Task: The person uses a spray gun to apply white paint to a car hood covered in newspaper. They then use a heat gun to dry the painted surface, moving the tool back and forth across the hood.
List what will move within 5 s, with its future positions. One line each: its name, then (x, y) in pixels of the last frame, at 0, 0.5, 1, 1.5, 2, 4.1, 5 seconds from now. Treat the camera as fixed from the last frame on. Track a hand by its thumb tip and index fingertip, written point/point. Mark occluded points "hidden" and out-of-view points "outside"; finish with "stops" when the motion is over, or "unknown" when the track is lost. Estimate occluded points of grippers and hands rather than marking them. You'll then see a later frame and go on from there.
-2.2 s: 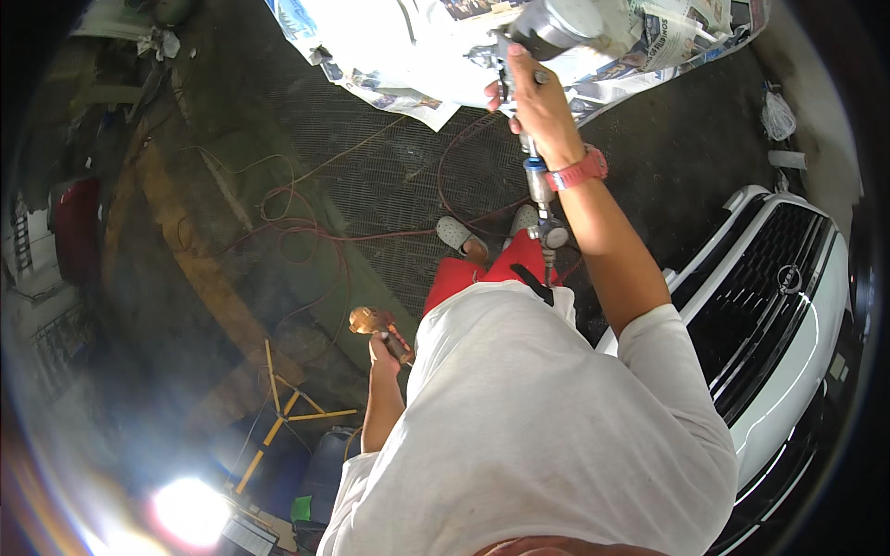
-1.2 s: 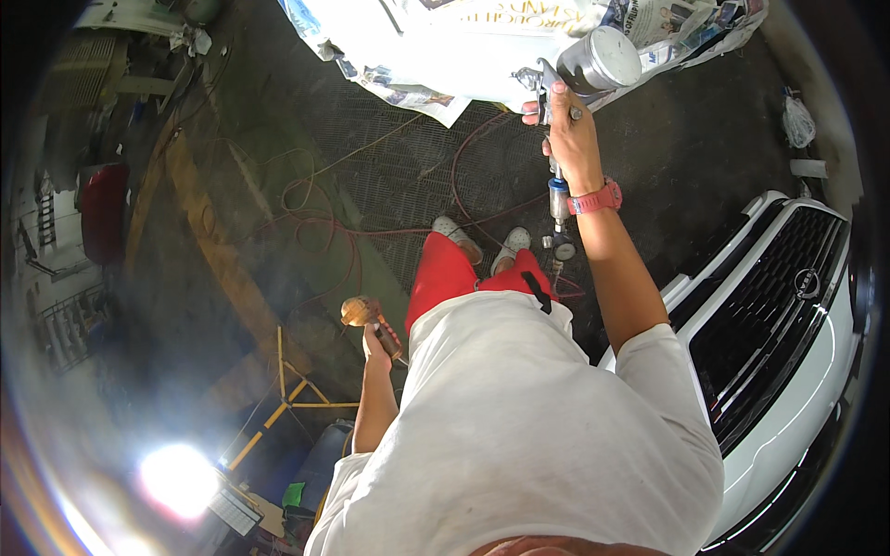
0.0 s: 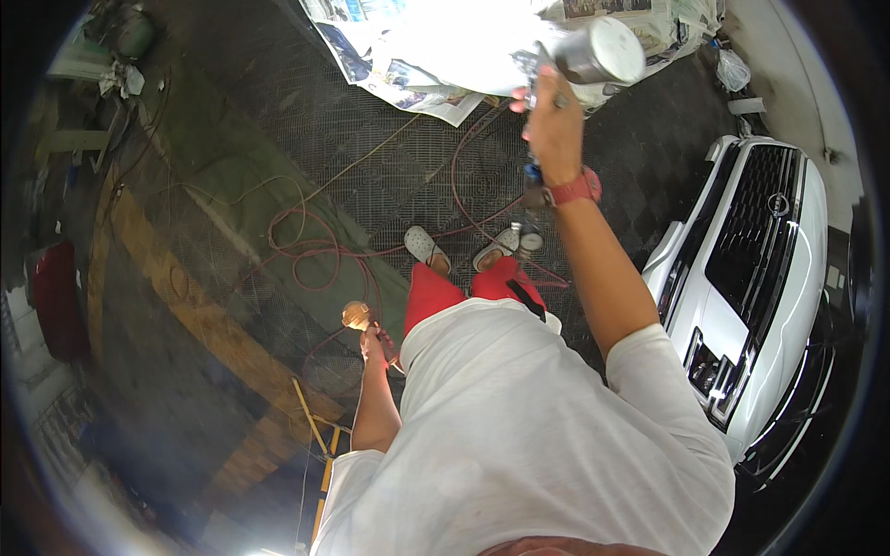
silver paint spray gun: (553, 65) (500, 34) (573, 85) (470, 61) (480, 71) (472, 126) (472, 138)
yellow heat gun: (363, 321) (359, 304) (361, 314) (358, 313) (367, 329) (384, 319) (395, 223)
left hand: (377, 331)/(378, 329) (370, 314)/(373, 315) (374, 327)/(376, 324) (373, 324)/(372, 321) (380, 337)/(381, 336) (399, 330)/(395, 326) (408, 232)/(408, 228)
right hand: (544, 69)/(530, 69) (483, 37)/(476, 47) (556, 87)/(545, 87) (449, 74)/(462, 70) (460, 83)/(469, 78) (460, 135)/(464, 120) (457, 148)/(464, 131)

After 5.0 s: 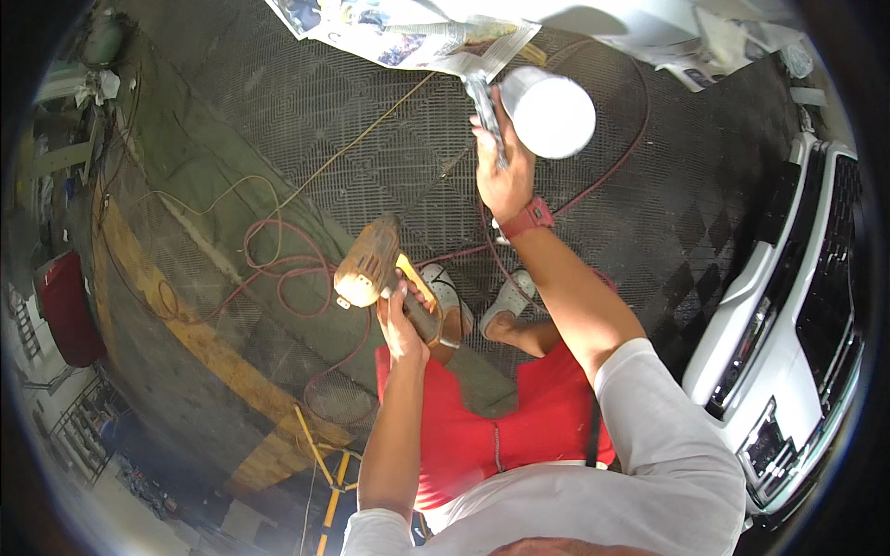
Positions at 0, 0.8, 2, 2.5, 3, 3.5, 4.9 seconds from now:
silver paint spray gun: (512, 108) (532, 92) (505, 84) (466, 65) (487, 76) (545, 94) (485, 83)
yellow heat gun: (378, 268) (389, 153) (378, 157) (379, 156) (376, 155) (372, 158) (379, 145)
left hand: (400, 285)/(401, 274) (407, 153)/(411, 156) (399, 157)/(402, 159) (398, 155)/(403, 158) (396, 155)/(400, 158) (393, 155)/(395, 159) (399, 142)/(403, 148)
right hand: (482, 130)/(496, 95) (508, 103)/(521, 78) (477, 88)/(496, 67) (440, 79)/(454, 52) (464, 90)/(474, 66) (521, 100)/(514, 90) (445, 107)/(465, 68)

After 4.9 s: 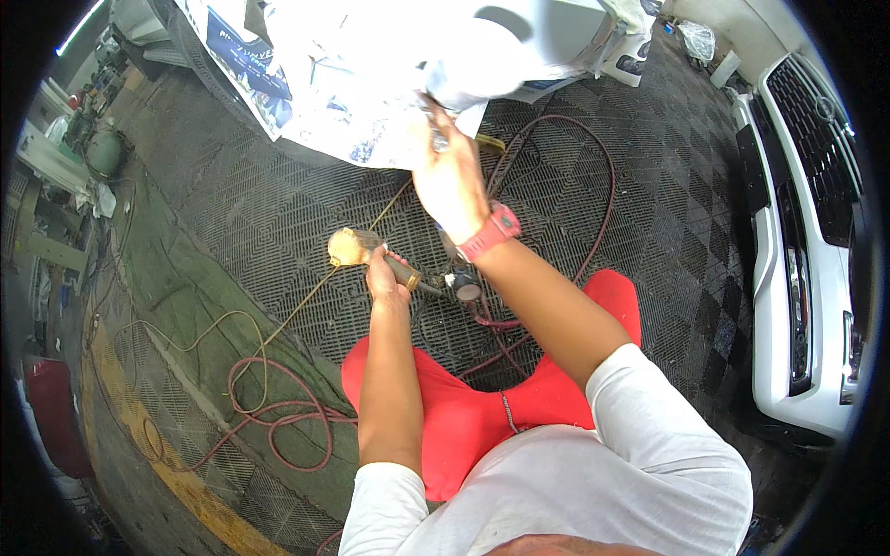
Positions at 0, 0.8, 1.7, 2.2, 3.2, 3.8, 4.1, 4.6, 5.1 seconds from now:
silver paint spray gun: (448, 92) (646, 125) (604, 90) (673, 99) (671, 80) (627, 47) (635, 45) (692, 50) (593, 18)
yellow heat gun: (362, 250) (381, 236) (394, 232) (407, 229) (416, 227) (426, 228) stops
left hand: (381, 244)/(387, 251) (400, 232)/(405, 240) (414, 230)/(418, 239) (426, 227)/(432, 236) (437, 226)/(440, 233) (444, 229)/(448, 236) stops
right hand: (415, 120)/(427, 90) (644, 127)/(618, 123) (611, 97)/(574, 107) (680, 100)/(646, 99) (682, 85)/(646, 86) (633, 46)/(605, 81) (648, 26)/(612, 41) (706, 30)/(673, 37) outside/(573, 23)

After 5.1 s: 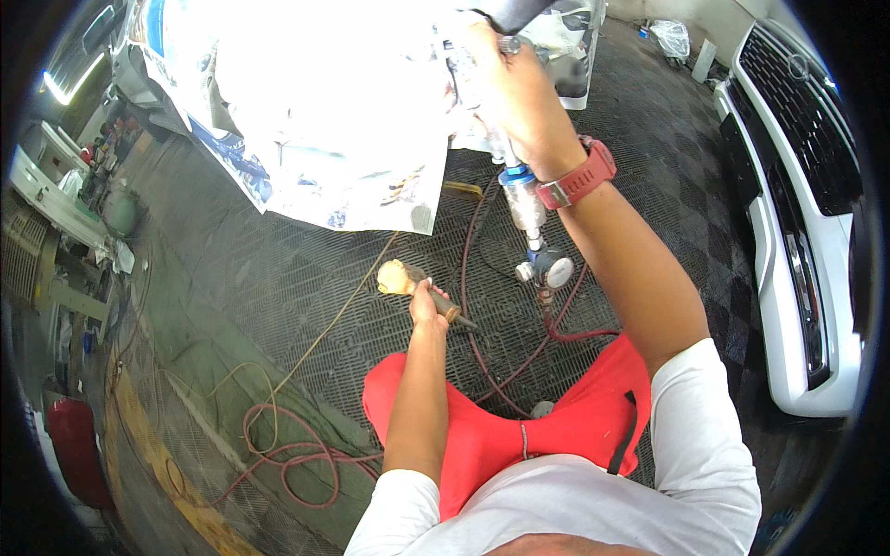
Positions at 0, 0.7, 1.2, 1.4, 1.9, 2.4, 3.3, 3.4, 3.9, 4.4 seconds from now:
silver paint spray gun: (476, 69) (593, 56) (578, 57) (608, 41) (544, 53) (414, 49) (538, 4) (559, 5) (597, 8) outside
right hand: (473, 26)/(458, 82) (604, 29)/(571, 50) (593, 17)/(564, 46) (620, 10)/(594, 27) (546, 21)/(525, 54) (402, 58)/(399, 77) (536, 8)/(506, 41) (565, 3)/(529, 28) outside/(568, 13) outside/(604, 5)

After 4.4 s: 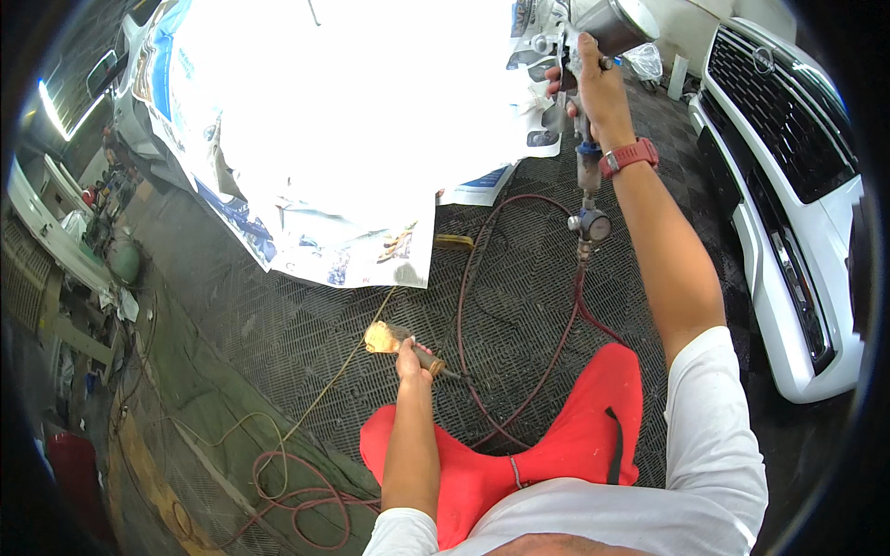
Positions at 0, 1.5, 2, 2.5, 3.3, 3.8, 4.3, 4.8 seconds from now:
silver paint spray gun: (577, 49) (583, 27) (497, 5) outside outside (302, 52) (255, 79) (294, 58)
yellow heat gun: (394, 341) (380, 352) (377, 355) (375, 352) (366, 352) (362, 353) stops
left hand: (410, 337)/(415, 342) (397, 348)/(400, 353) (394, 350)/(396, 356) (392, 349)/(395, 354) (381, 347)/(384, 352) (378, 346)/(380, 350) stops
right hand: (582, 36)/(559, 57) outside/(564, 2) outside outside outside (224, 23)/(264, 24) (237, 100)/(266, 107) (263, 49)/(308, 74)

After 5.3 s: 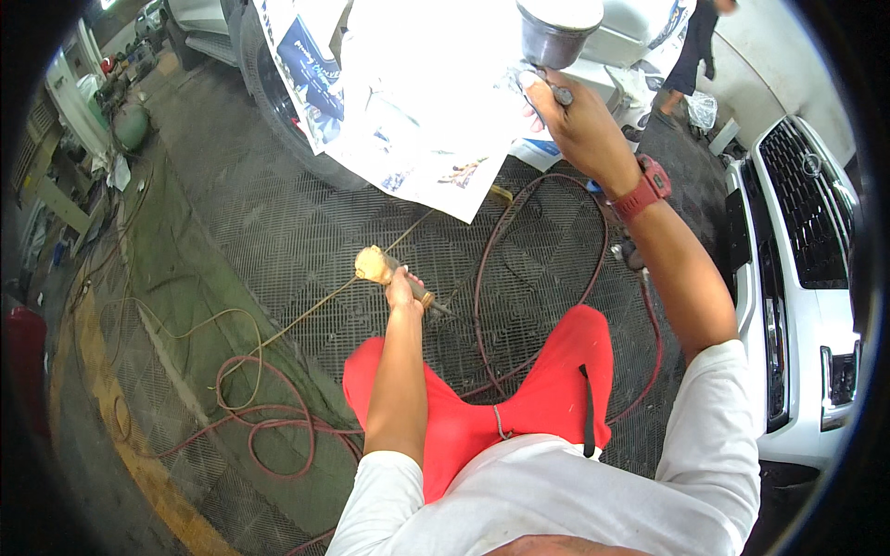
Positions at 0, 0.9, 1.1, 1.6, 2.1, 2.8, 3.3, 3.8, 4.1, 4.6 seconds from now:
silver paint spray gun: (542, 58) (516, 168) (507, 197) (463, 173) (446, 169) (486, 178) (490, 182) (511, 180) (515, 189) (600, 185)
right hand: (522, 84)/(526, 85) (474, 187)/(481, 163) (481, 214)/(492, 188) (441, 187)/(451, 165) (428, 185)/(436, 161) (465, 197)/(475, 174) (464, 200)/(473, 180) (490, 199)/(497, 177) (502, 209)/(505, 187) (591, 188)/(576, 188)

